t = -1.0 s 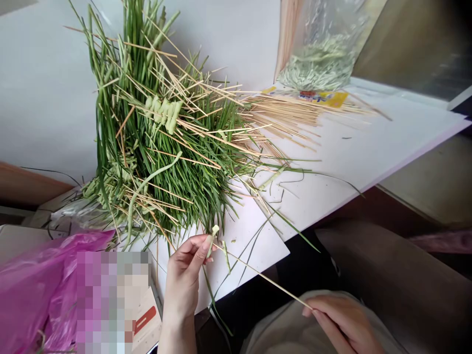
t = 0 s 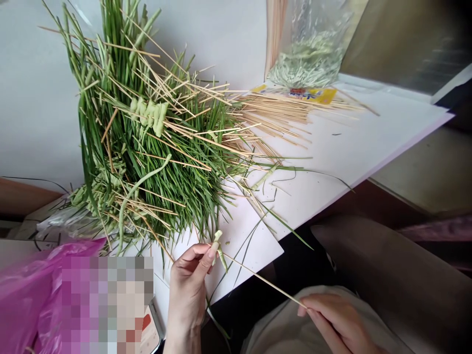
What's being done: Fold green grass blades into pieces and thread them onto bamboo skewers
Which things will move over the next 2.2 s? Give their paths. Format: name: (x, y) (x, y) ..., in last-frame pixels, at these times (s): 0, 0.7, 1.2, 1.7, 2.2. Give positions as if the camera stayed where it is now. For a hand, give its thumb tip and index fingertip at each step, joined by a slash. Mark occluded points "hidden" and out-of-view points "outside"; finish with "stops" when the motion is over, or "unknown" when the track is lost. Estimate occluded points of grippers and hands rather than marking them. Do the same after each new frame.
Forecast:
thin bamboo skewer: (262, 278) (299, 251) (308, 217) (308, 208) (304, 205)
small folded pale green piece: (216, 241) (256, 211) (274, 185) (275, 179) (273, 177)
left hand: (216, 248)/(214, 249) (238, 218)/(243, 219) (259, 177)/(263, 178) (261, 176)/(264, 177) (257, 178)/(262, 177)
right hand: (315, 307)/(301, 316) (350, 293)/(334, 294) (348, 252)/(331, 251) (351, 237)/(332, 241) (345, 234)/(326, 238)

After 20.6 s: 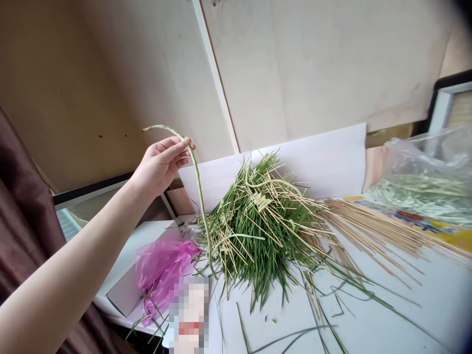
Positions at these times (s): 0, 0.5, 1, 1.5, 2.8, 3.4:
long pale green stalk: (198, 182) (249, 198) (302, 230) (290, 278) hidden (307, 306)
left hand: (189, 141)/(188, 148) (240, 169)/(234, 173) (282, 198)/(280, 197) (267, 228)/(267, 231) (244, 287)/(249, 283) (249, 311)/(253, 307)

